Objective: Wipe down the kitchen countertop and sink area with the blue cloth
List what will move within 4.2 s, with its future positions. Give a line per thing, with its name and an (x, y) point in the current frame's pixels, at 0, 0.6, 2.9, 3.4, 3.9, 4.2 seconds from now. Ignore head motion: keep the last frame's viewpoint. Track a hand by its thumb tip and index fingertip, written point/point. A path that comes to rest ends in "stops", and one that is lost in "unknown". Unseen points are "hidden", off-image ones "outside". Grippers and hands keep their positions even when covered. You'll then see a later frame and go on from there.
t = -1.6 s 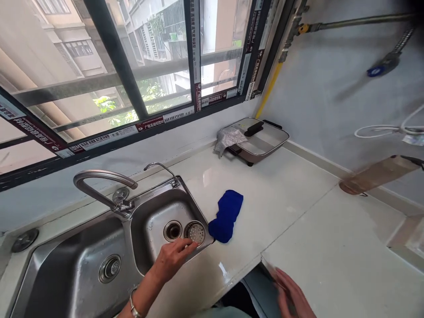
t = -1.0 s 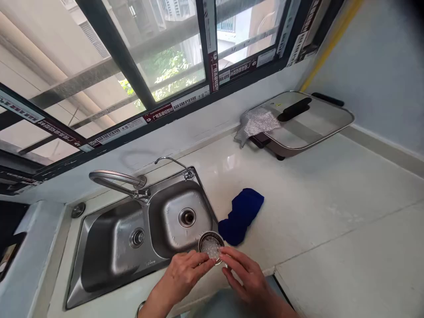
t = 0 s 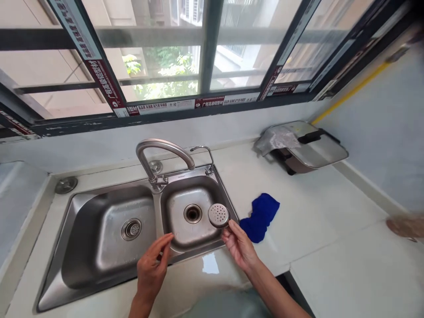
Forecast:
round metal sink strainer: (219, 216) (208, 207) (191, 181) (195, 186) (213, 183) (213, 185)
left hand: (168, 246)/(173, 237) (150, 203)/(151, 195) (169, 175)/(173, 179) stops
right hand: (230, 222)/(229, 225) (218, 213)/(218, 214) (199, 184)/(200, 186) (203, 189)/(205, 190) (217, 187)/(220, 190) (218, 190)/(220, 191)

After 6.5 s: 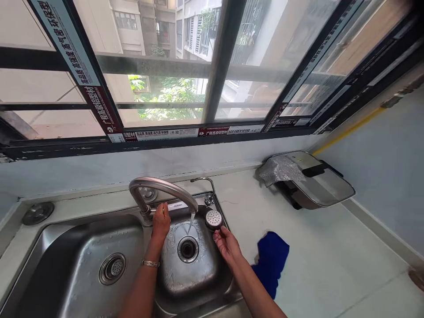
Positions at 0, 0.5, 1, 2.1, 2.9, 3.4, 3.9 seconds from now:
round metal sink strainer: (213, 219) (206, 233) (208, 240) (195, 232) (205, 240) (190, 250) (188, 249)
right hand: (219, 224)/(222, 227) (214, 250)/(210, 241) (219, 261)/(209, 252) (205, 245)/(197, 241) (211, 245)/(208, 246) (196, 264)/(192, 261) (194, 280)/(188, 275)

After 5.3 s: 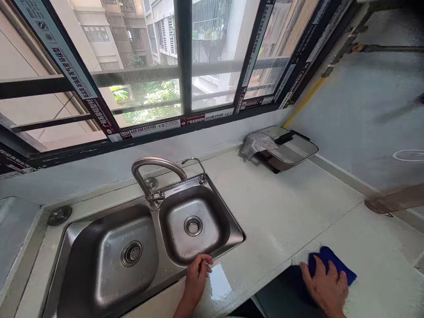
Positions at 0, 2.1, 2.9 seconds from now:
blue cloth: (331, 268) (348, 232) (309, 167)
right hand: (307, 270)/(313, 260) (340, 221)/(350, 221) (302, 164)/(306, 159)

